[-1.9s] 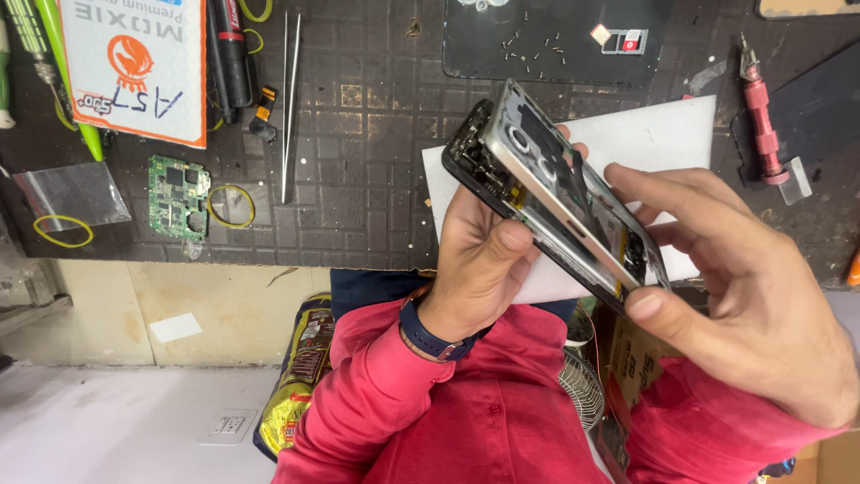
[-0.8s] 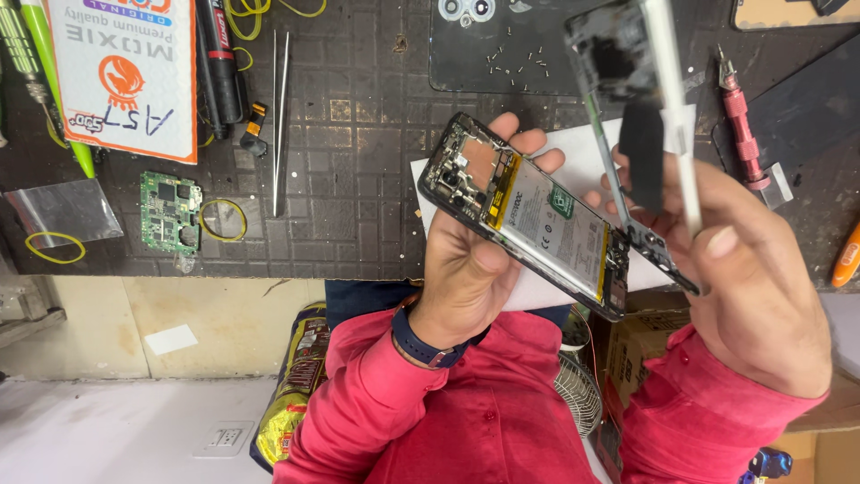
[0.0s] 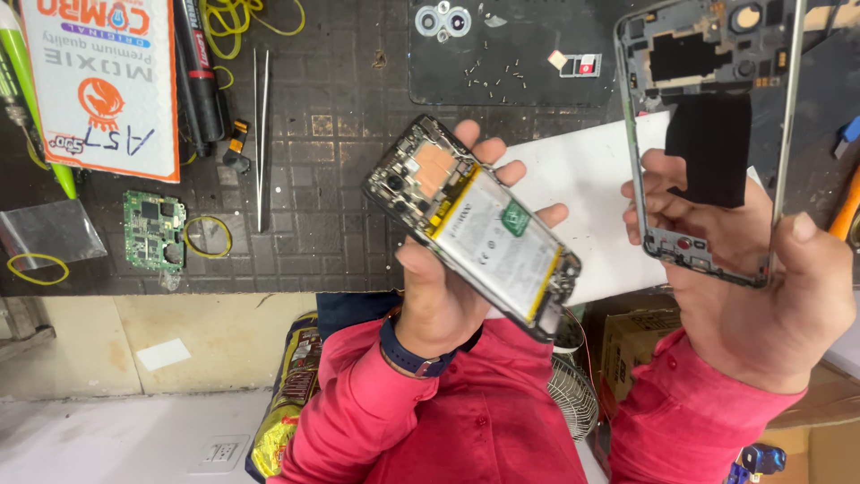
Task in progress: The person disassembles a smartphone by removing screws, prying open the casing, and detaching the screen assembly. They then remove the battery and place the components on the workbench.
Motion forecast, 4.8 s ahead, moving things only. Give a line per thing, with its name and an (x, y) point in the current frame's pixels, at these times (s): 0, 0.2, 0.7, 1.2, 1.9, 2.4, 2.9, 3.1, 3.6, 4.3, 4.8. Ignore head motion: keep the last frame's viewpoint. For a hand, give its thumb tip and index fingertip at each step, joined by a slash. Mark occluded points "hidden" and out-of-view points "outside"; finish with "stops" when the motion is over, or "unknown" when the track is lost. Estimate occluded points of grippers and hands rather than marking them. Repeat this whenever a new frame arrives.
smartphone body with battery and screen: (473, 229) (461, 214) (458, 206) (455, 209) (461, 212) (473, 214) (480, 215) (482, 217) stops
gray phone housing frame: (708, 138) (733, 139) (726, 143) (643, 143) (616, 115) stops
tiny metal side button: hidden hidden (506, 147) (506, 153) (517, 158) (535, 162) hidden hidden hidden hidden hidden
left hand: (401, 255)/(467, 128) (375, 219)/(460, 124) (377, 192)/(468, 119) (359, 214)/(472, 122) (381, 225)/(476, 130) (413, 226)/(497, 137) (419, 221)/(508, 143) (417, 219)/(514, 146) (430, 224)/(527, 147) (420, 226)/(539, 146) (417, 224)/(535, 143)
right hand: (794, 206)/(676, 151) (808, 213)/(689, 160) (797, 230)/(691, 170) (644, 223)/(682, 168) (613, 210)/(644, 173) (552, 178)/(560, 171) (549, 181)/(561, 180) (552, 188)/(571, 181) (564, 187)/(588, 179) (634, 187)/(657, 187) (723, 205)/(703, 199)

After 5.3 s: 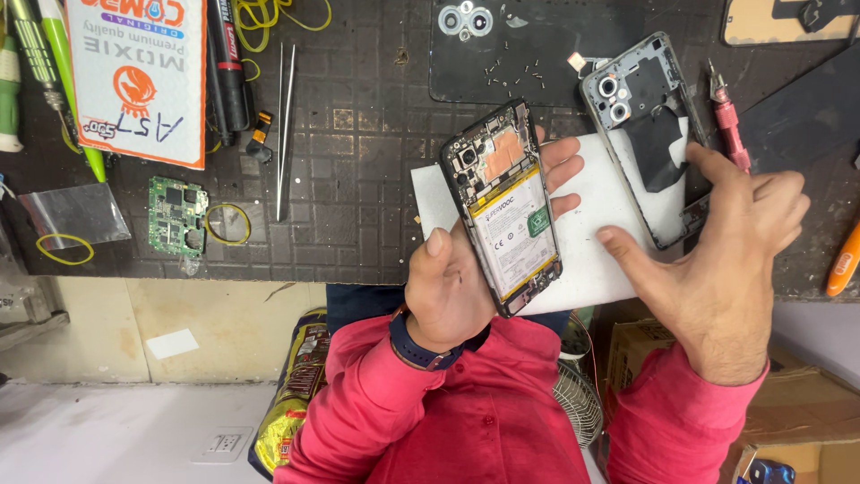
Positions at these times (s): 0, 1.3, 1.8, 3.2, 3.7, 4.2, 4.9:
smartphone body with battery and screen: (501, 207) (499, 208) (497, 210) (488, 204) (494, 207) (518, 219) (529, 225)
gray phone housing frame: (649, 138) (666, 124) (667, 110) (561, 46) (541, 38) stops
left hand: (430, 229)/(531, 139) (427, 234)/(523, 135) (424, 223)/(522, 138) (394, 187)/(512, 133) (414, 178)/(528, 135) (446, 175)/(563, 155) (464, 184)/(575, 168)
right hand: (604, 242)/(701, 157) (661, 217)/(691, 223) (671, 219)/(701, 226) (611, 136)/(635, 111) (634, 117)/(642, 104) (552, 254)/(594, 209) (578, 245)/(598, 220)

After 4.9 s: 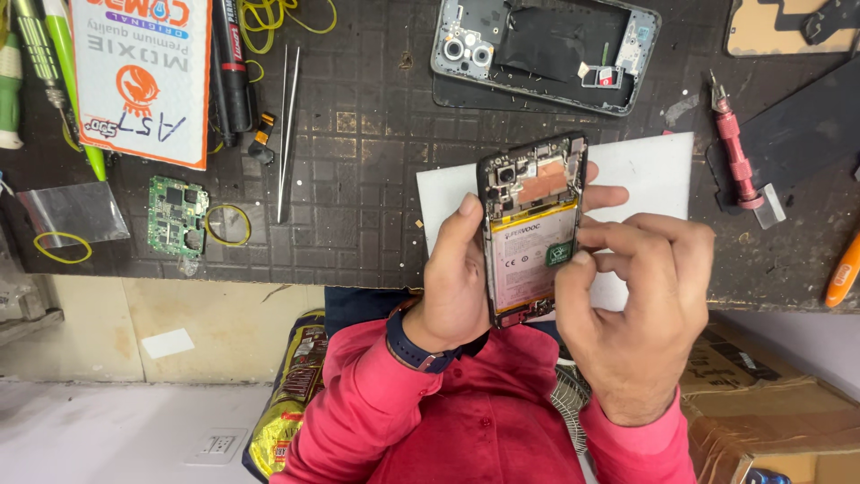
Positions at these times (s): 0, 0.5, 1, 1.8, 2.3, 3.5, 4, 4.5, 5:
smartphone body with battery and screen: (531, 229) (519, 226) (515, 230) (524, 229) (523, 230) (499, 210) (502, 209) (507, 219) (512, 226)
left hand: (467, 188)/(576, 173) (461, 183)/(568, 168) (449, 182)/(565, 173) (455, 188)/(567, 169) (454, 188)/(571, 179) (416, 185)/(536, 152) (419, 183)/(537, 155) (420, 183)/(558, 175) (426, 185)/(563, 185)
right hand: (578, 250)/(598, 224) (549, 259)/(565, 242) (563, 260)/(569, 252) (584, 268)/(589, 257) (566, 257)/(590, 255) (647, 79)/(648, 69) (618, 52)/(624, 33) (661, 54)/(658, 44) (660, 64)/(685, 51)

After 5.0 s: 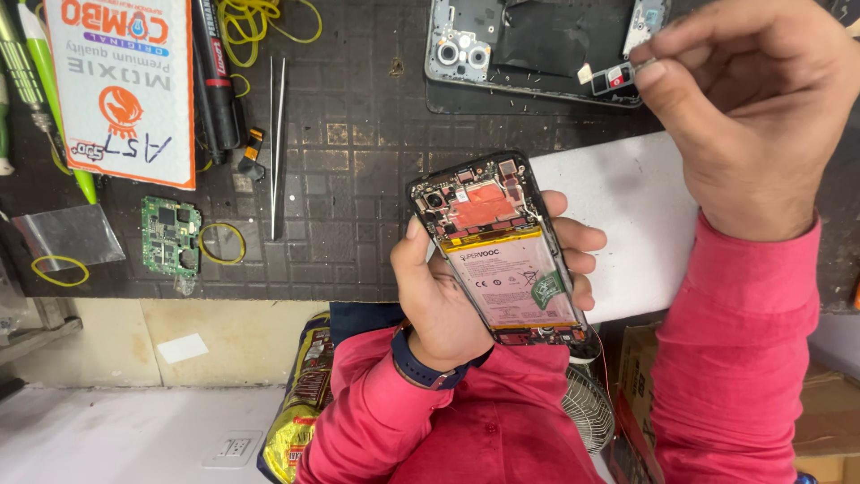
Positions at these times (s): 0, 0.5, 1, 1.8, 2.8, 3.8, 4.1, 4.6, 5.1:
smartphone body with battery and screen: (499, 251) (493, 249) (494, 242) (487, 238) (486, 229) (502, 251) (513, 255) (520, 243) (517, 241)
tiny metal side button: (645, 62) (688, 110) (678, 95) hidden hidden hidden hidden hidden hidden
left hand: (407, 211)/(552, 206) (403, 213)/(547, 204) (398, 216)/(538, 198) (388, 217)/(522, 194) (406, 210)/(527, 178) (428, 235)/(544, 196) (451, 246)/(553, 192) (461, 235)/(530, 209) (454, 222)/(532, 202)
right hand: (655, 73)/(682, 58) (681, 93)/(770, 77) (688, 93)/(748, 80) (638, 91)/(651, 86) (651, 92)/(640, 77) (574, 264)/(602, 248) (566, 239)/(566, 232) (561, 234)/(578, 228) (565, 224)/(573, 208)

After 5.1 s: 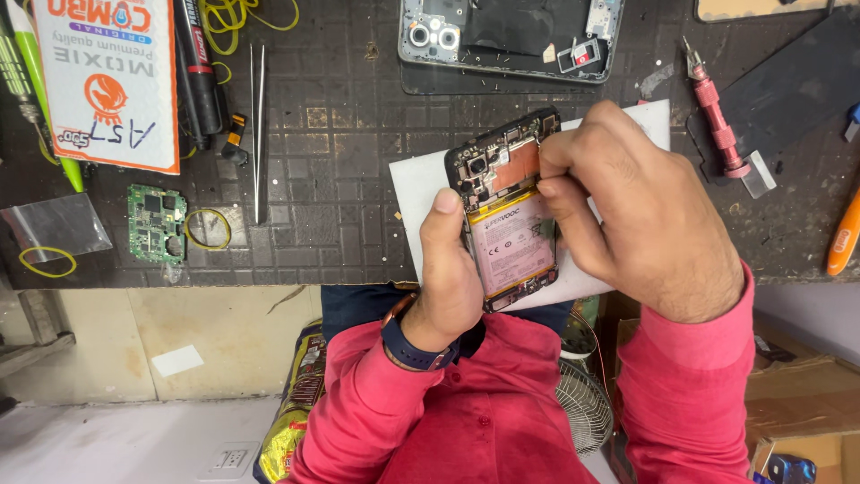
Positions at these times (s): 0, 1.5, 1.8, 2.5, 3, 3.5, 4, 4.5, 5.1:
smartphone body with battery and screen: (505, 210) (498, 210) (496, 206) (496, 218) (490, 221) (485, 220) (476, 218) stops
left hand: (443, 193)/(518, 173) (421, 174)/(544, 152) (419, 170)/(545, 149) (424, 198)/(543, 162) (416, 198)/(534, 162) (407, 197)/(530, 162) (401, 198)/(520, 160) (398, 187)/(518, 155) (401, 179)/(514, 150)
right hand: (548, 180)/(554, 159) (613, 242)/(634, 240) (570, 289)/(587, 277) (553, 282)/(568, 268) (549, 285)/(562, 275) (555, 286)/(563, 269) (541, 279)/(554, 269) (556, 289)/(563, 273) (555, 293)/(567, 274)

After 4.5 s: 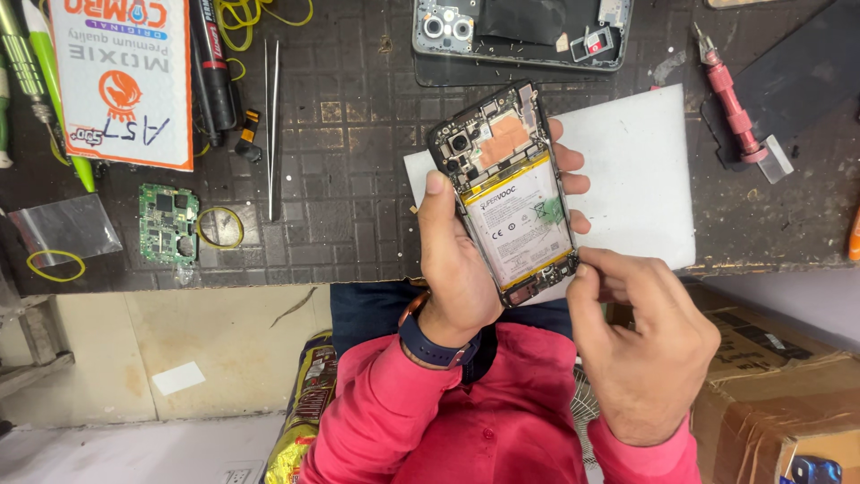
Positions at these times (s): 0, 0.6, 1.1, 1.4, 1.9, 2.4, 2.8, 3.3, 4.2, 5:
smartphone body with battery and screen: (505, 195) (506, 193) (522, 210) (546, 199) (553, 191) (564, 194) (613, 185) (558, 177) (567, 220) (565, 225)
left hand: (425, 167)/(542, 134) (428, 161)/(538, 129) (461, 191)/(532, 139) (521, 197)/(525, 142) (541, 203)/(520, 134) (558, 217)/(518, 152) (556, 221)/(552, 150) (451, 0)/(633, 100) (511, 190)/(641, 208) (501, 175)/(642, 173)
right hand: (584, 269)/(591, 251) (583, 274)/(594, 254) (539, 309)/(588, 248) (567, 287)/(594, 240) (589, 278)/(600, 242) (623, 274)/(619, 246) (669, 272)/(619, 240) (580, 273)/(560, 234) (638, 213)/(672, 211) (638, 273)/(704, 256)

